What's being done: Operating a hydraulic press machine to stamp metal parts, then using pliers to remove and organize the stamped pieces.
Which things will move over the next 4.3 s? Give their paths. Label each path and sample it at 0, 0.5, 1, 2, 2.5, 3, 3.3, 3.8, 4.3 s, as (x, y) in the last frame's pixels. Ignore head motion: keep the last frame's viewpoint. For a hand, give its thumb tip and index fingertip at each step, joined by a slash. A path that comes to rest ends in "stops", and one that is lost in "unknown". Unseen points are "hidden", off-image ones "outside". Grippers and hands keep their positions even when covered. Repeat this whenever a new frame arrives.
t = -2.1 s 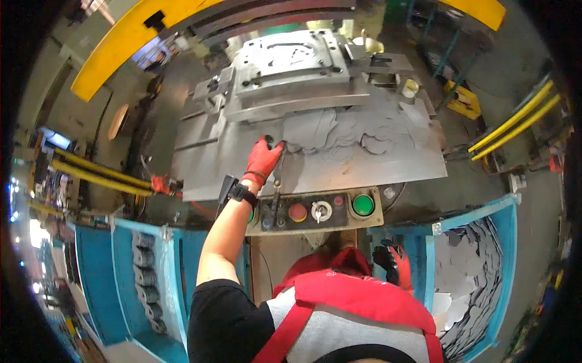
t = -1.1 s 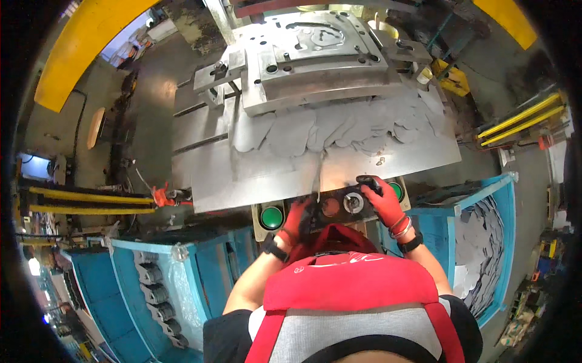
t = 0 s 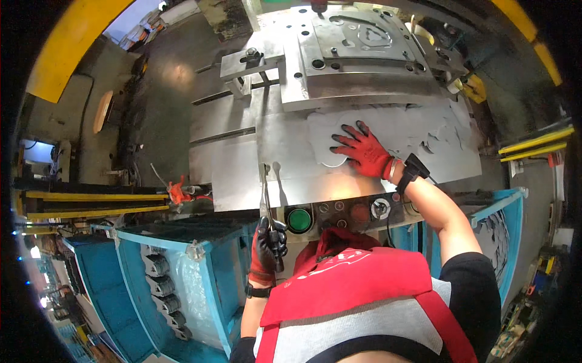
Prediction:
long metal pliers: (267, 212) (283, 195) (282, 203) (272, 217) (253, 228) (248, 236) (268, 224) stops
flat gray metal plate: (332, 143) (323, 149) (363, 150) (371, 38) (357, 32) (359, 36) (359, 36) (359, 36) hidden
left hand: (262, 220)/(280, 228) (274, 203)/(293, 212) (275, 206)/(295, 214) (268, 226)/(290, 226) (253, 237)/(273, 235) (261, 234)/(256, 236) (288, 231)/(266, 227) (291, 220)/(271, 226) (280, 226)/(270, 228)
right hand: (352, 163)/(335, 149) (352, 165)/(345, 173) (378, 161)/(379, 155) (397, 35)/(394, 31) (379, 30)/(382, 27) (459, 177)/(462, 168) (415, 205)/(416, 201) (408, 202)/(416, 196) (410, 202)/(418, 196)

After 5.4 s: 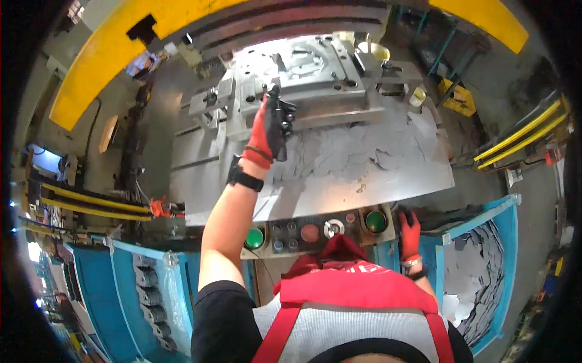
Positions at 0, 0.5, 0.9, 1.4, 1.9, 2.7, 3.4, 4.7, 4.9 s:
long metal pliers: (277, 98) (216, 209) (227, 215) (218, 216) (208, 231) (247, 261) (238, 242) (293, 93) (275, 92)
flat gray metal plate: (284, 67) (221, 167) (225, 183) stops
flat gray metal plate: hidden (285, 162) (291, 164) (325, 105) (309, 64) (304, 65) hidden (297, 63) (284, 65)
left hand: (264, 91)/(284, 106) (214, 217)/(230, 227) (228, 222)/(238, 229) (219, 222)/(231, 230) (209, 237)/(224, 244) (242, 251)/(241, 252) (255, 243)/(239, 244) (285, 86)/(298, 102) (268, 96)/(284, 107)
right hand: (401, 215)/(401, 207) (280, 178)/(281, 152) (300, 184)/(291, 170) (355, 85)/(350, 81) (327, 46)/(333, 47) (404, 218)/(410, 209) (375, 225)/(395, 216) (387, 229)/(399, 219) (381, 211)/(389, 198)

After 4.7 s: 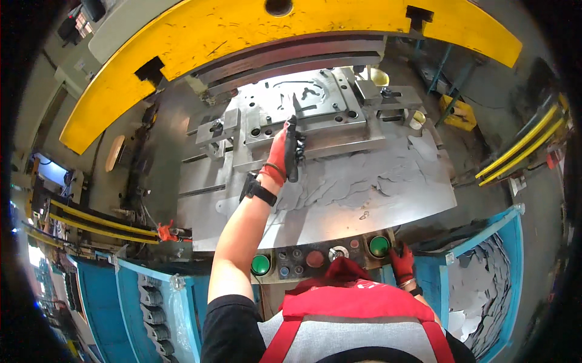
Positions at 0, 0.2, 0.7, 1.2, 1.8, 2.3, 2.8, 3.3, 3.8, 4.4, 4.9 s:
long metal pliers: (293, 127) (276, 127) (218, 240) (234, 250) (213, 237) (213, 237) (208, 250) (217, 234) (219, 232) stops
flat gray metal plate: (296, 93) (284, 97) (223, 198) (237, 214) stops
flat gray metal plate: hidden hidden (280, 190) (295, 210) (316, 184) (313, 95) (304, 94) (297, 98) stops
left hand: (285, 120)/(298, 135) (269, 132)/(285, 141) (217, 250)/(232, 259) (232, 255)/(245, 262) (212, 242)/(218, 243) (210, 239)/(222, 238) (207, 255)/(214, 248) (219, 239)/(228, 238) (218, 237)/(227, 235) (222, 238)/(228, 235) (219, 236)/(230, 230)
right hand: (390, 252)/(403, 241) (383, 236)/(391, 223) (259, 203)/(270, 176) (293, 245)/(282, 230) (325, 167)/(323, 158) (344, 82)/(342, 79) (323, 84)/(326, 74) (263, 229)/(251, 210) (255, 225)/(256, 215) (256, 231)/(254, 219) (257, 230)/(249, 220)

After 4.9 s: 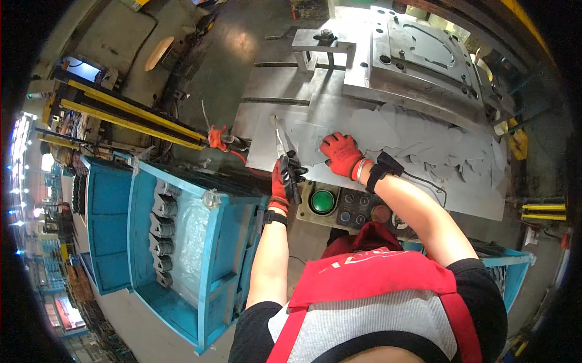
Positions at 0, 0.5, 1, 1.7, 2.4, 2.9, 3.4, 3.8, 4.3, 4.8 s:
long metal pliers: (284, 156) (273, 157) (280, 177) (287, 197) (285, 201) (427, 77) (357, 115) (301, 181) (292, 182) (282, 174)
flat gray metal plate: (429, 45) (429, 45) (429, 45) (429, 45) (429, 45) (435, 50) (386, 63) (319, 137) (316, 143) (316, 143)
flat gray metal plate: hidden hidden (380, 131) (380, 131) (380, 131) (380, 131) (380, 131) (380, 131) (378, 158) (431, 133)
left hand: (280, 157)/(293, 153) (273, 172)/(280, 162) (298, 211)/(296, 211) (306, 202)/(287, 200) (291, 214)/(301, 207) (423, 73)/(426, 100) (352, 126)/(363, 146) (298, 188)/(309, 201) (294, 190)/(300, 198) (283, 180)/(293, 188)
right hand: (329, 162)/(324, 149) (351, 176)/(351, 153) (431, 241)/(444, 234) (427, 225)/(434, 229) (429, 231)/(432, 225) (431, 234)/(437, 227) (434, 198)/(436, 187) (356, 138)/(370, 116) (360, 191)/(362, 163) (449, 117)/(448, 101)

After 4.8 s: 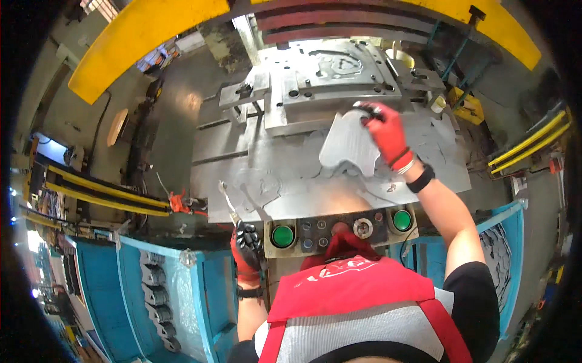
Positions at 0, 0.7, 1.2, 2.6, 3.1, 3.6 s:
long metal pliers: (236, 220) (229, 240) (236, 254) (251, 257) (319, 111) (301, 108)
flat gray metal plate: (350, 143) (337, 61) (336, 65) (336, 65) (336, 65) (318, 64)
left hand: (239, 224)/(250, 230) (231, 244)/(244, 248) (242, 249)/(247, 251) (254, 252)/(253, 253) (315, 119)/(328, 131) (297, 115)/(312, 132)
right hand: (368, 121)/(361, 108) (362, 56)/(362, 54) (425, 160)/(429, 150) (398, 226)/(411, 217) (401, 226)/(410, 219) (417, 213)/(424, 202)

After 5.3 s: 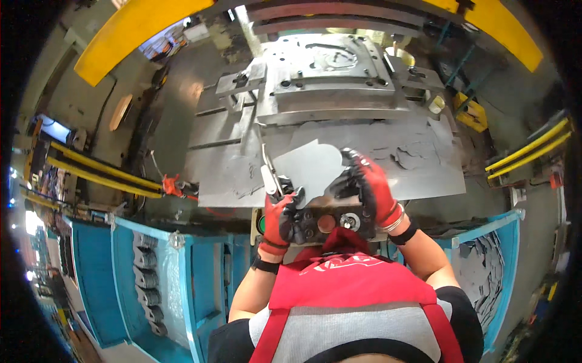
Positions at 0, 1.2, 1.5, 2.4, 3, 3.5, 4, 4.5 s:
long metal pliers: (271, 180) (219, 215) (231, 244) (248, 232) (225, 232) (318, 84) (265, 131) (243, 211)
flat gray metal plate: (307, 170) (329, 60) (326, 59) (326, 59) (326, 59) (331, 60) (281, 81) (246, 172)
left hand: (292, 199)/(291, 187) (229, 217)/(223, 213) (243, 238)/(237, 238) (266, 230)/(250, 230) (225, 229)/(238, 227) (315, 81)/(325, 101) (260, 141)/(275, 157) (242, 217)/(253, 227)
right hand: (351, 167)/(347, 153) (352, 66)/(357, 56) (423, 192)/(425, 185) (387, 223)/(404, 217) (388, 223)/(401, 217) (390, 224)/(404, 218) (393, 200)/(398, 189) (309, 148)/(310, 125)

